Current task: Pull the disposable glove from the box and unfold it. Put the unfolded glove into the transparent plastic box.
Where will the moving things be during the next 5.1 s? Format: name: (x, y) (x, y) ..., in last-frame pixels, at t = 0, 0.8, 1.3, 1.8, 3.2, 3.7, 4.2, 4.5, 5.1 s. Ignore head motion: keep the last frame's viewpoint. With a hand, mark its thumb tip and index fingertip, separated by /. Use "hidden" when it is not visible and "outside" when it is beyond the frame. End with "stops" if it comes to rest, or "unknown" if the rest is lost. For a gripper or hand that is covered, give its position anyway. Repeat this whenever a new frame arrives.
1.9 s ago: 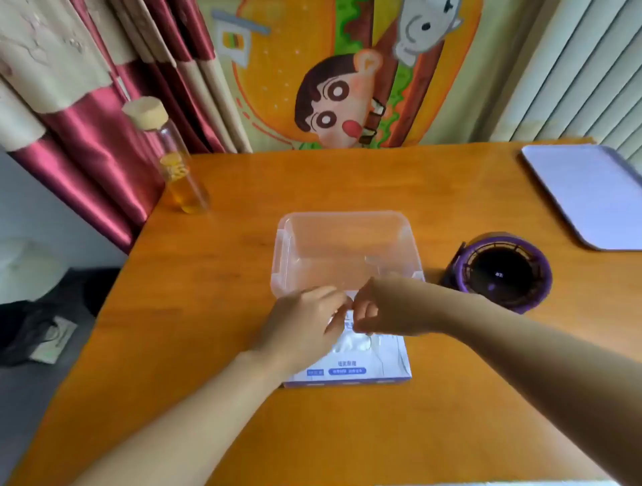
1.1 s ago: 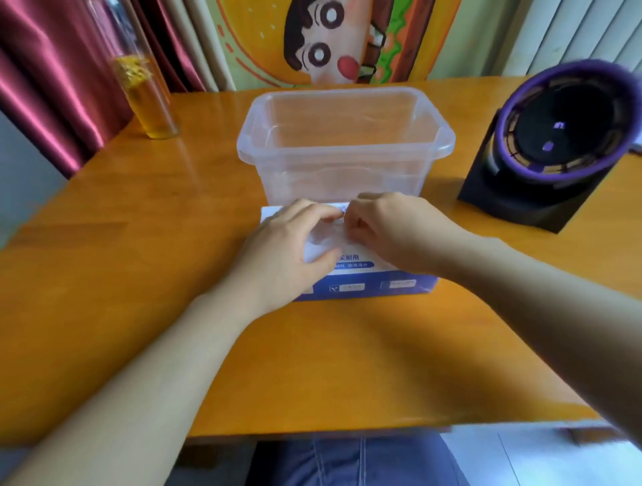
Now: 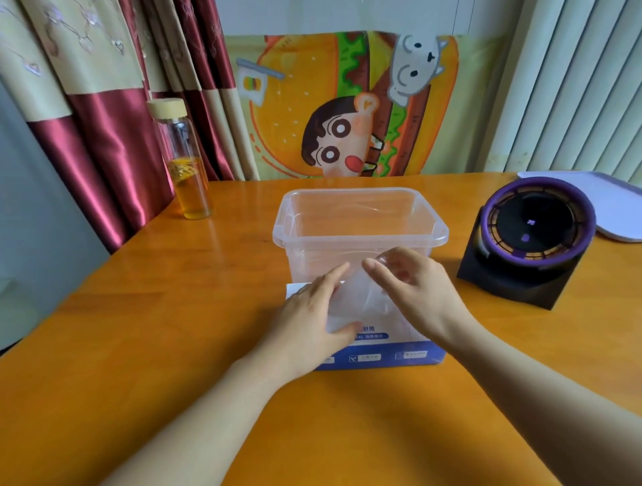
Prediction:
clear disposable glove: (365, 296) (378, 276) (411, 208) (404, 231) (328, 159) (305, 123) (312, 105) (286, 123) (348, 226)
clear disposable glove: hidden hidden hidden hidden (255, 232) (249, 226) (221, 188) (184, 177) (234, 225)
left hand: (368, 320)/(349, 252) (371, 322)/(352, 251) (379, 319)/(379, 251) (385, 145)/(376, 112) (360, 136)/(343, 148) (329, 114)/(318, 106) (325, 101)/(349, 101) (284, 115)/(279, 127) (344, 237)/(341, 230)
right hand: (363, 259)/(374, 274) (393, 221)/(392, 235) (427, 120)/(421, 131) (360, 136)/(339, 142) (381, 116)/(372, 81) (356, 88)/(351, 47) (359, 88)/(297, 79) (364, 105)/(319, 77) (384, 230)/(371, 195)

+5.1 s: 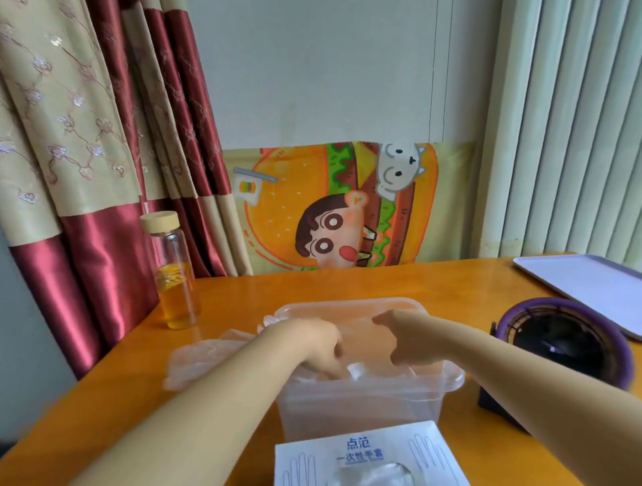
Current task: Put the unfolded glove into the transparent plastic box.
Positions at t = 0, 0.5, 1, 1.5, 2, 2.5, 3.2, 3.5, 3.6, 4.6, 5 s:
clear disposable glove: (346, 363) (353, 394) (365, 411) (365, 411) (365, 411) (365, 411) (365, 411) (365, 411) (365, 411) hidden hidden
clear disposable glove: (216, 359) (263, 337) (306, 353) (327, 325) (336, 331) (332, 350) (282, 342) (284, 335) (289, 333) (358, 382) (347, 391)
left hand: (343, 368)/(339, 353) (341, 381)/(345, 377) (350, 301)/(354, 292) (332, 196)/(351, 195) (328, 250)/(326, 263) (317, 303)/(318, 304) (302, 266)/(310, 253) (272, 250)/(267, 243) (269, 237)/(272, 230) (349, 406)/(345, 371) (356, 329)/(362, 314)
right hand: (388, 356)/(369, 311) (373, 358)/(364, 341) (366, 350)/(358, 333) (332, 260)/(342, 265) (385, 223)/(375, 253) (368, 259)/(392, 245) (324, 268)/(314, 264) (334, 281)/(308, 244) (349, 292)/(331, 254) (395, 337)/(380, 324) (362, 321)/(357, 318)

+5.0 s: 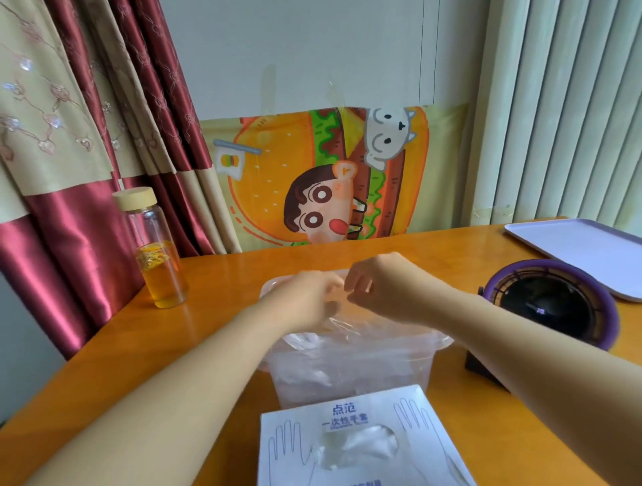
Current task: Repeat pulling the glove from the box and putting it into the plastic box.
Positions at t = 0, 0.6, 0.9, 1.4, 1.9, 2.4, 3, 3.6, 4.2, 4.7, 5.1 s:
clear disposable glove: hidden (354, 447) (354, 447) (354, 447) (353, 443) (342, 449) (340, 452) (353, 427) (350, 430) (342, 437) (367, 408)
left hand: (341, 299)/(348, 284) (361, 484)/(353, 400) outside/(354, 399) outside/(356, 393) outside/(357, 392) outside/(359, 391) outside/(365, 390) outside/(349, 380) outside/(345, 376) outside/(346, 374) outside/(350, 381)
right hand: (346, 290)/(341, 288) (368, 437)/(365, 436) (362, 426)/(357, 419) (339, 381)/(338, 384) (346, 410)/(342, 403) (346, 437)/(343, 420) (352, 451)/(328, 424) (363, 384)/(354, 380) (357, 381)/(351, 381) (342, 422)/(333, 407) (394, 344)/(389, 362)

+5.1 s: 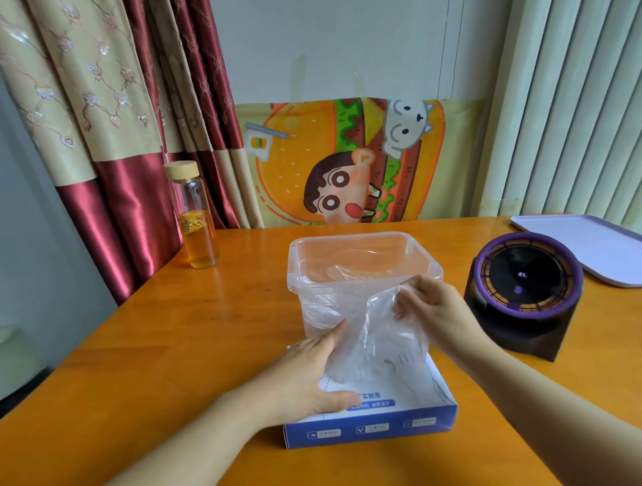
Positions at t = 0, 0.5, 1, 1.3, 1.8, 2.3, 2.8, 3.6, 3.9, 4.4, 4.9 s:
clear disposable glove: (373, 336) (397, 304) (410, 292) (379, 253) (348, 250) (282, 261) (233, 235) (363, 271) (366, 287) (361, 290) (347, 288)
left hand: (369, 397)/(361, 315) (371, 401)/(361, 312) (402, 297)/(355, 181) (356, 236)/(361, 216) (327, 234)/(339, 246) (186, 264)/(189, 259) (204, 194)/(207, 173) (350, 295)/(355, 276) (352, 314)/(347, 290) (337, 312)/(338, 298) (341, 255)/(356, 248)
right hand: (398, 290)/(393, 303) (404, 243)/(399, 249) (364, 268)/(360, 278) (390, 173)/(378, 194) (357, 220)/(380, 186) (287, 233)/(254, 216) (242, 197)/(217, 176) (394, 275)/(381, 252) (393, 274)/(384, 260) (383, 301)/(389, 289) (375, 288)/(367, 285)

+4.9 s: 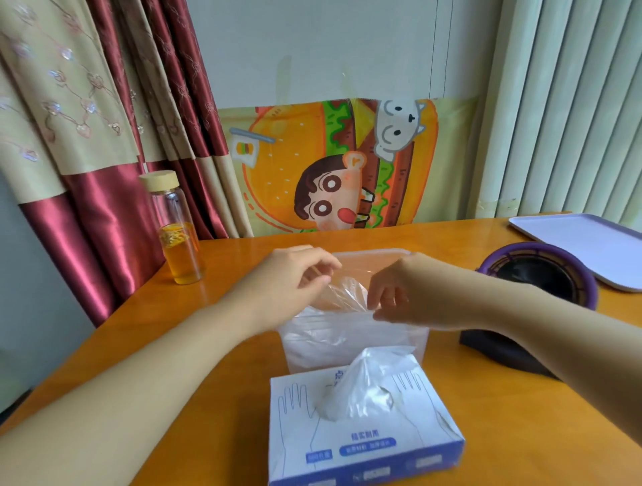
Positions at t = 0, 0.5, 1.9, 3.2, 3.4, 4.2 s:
blue and white glove box: (362, 421) (363, 423) (363, 425) (358, 407) stops
clear disposable glove: (366, 384) (367, 373) (377, 302) (282, 312) (253, 303) (357, 307)
left hand: (330, 275)/(346, 266) (374, 424)/(371, 333) (360, 415)/(339, 321) (239, 279)/(248, 266) (185, 269)/(195, 259) (350, 314)/(356, 293)
right hand: (368, 312)/(359, 308) (406, 341)/(367, 332) (381, 170)/(373, 174) (306, 236)/(271, 231) (291, 251)/(266, 233) (387, 281)/(373, 252)

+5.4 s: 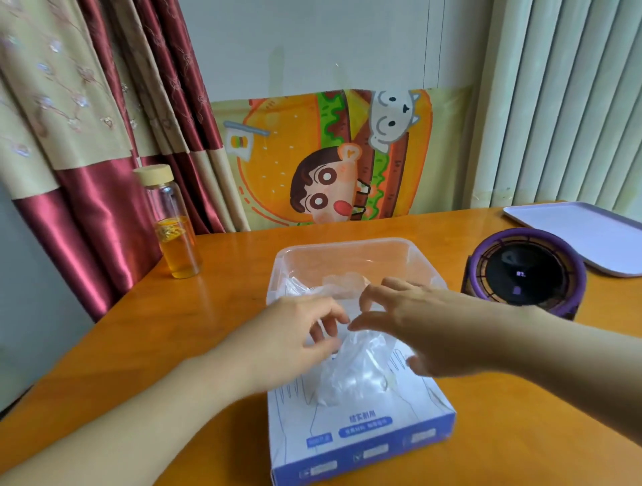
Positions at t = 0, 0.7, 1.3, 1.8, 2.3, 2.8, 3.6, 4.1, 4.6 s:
blue and white glove box: (358, 413) (360, 409) (356, 393) stops
clear disposable glove: (356, 366) (364, 293) (392, 362) (367, 302) (321, 325) (277, 279) (365, 301) (360, 311) (358, 314)
left hand: (348, 337)/(357, 313) (355, 415)/(353, 326) (378, 279)/(374, 228) (304, 260)/(323, 244) (277, 289)/(282, 284) (263, 236)/(276, 221) (354, 328)/(360, 301) (334, 312)/(357, 306) (353, 295)/(356, 296)
right hand: (399, 351)/(338, 317) (369, 199)/(342, 203) (343, 270)/(357, 264) (350, 204)/(361, 172) (328, 245)/(299, 253) (310, 251)/(301, 222) (382, 290)/(373, 263) (384, 304)/(383, 305) (367, 374)/(352, 362)

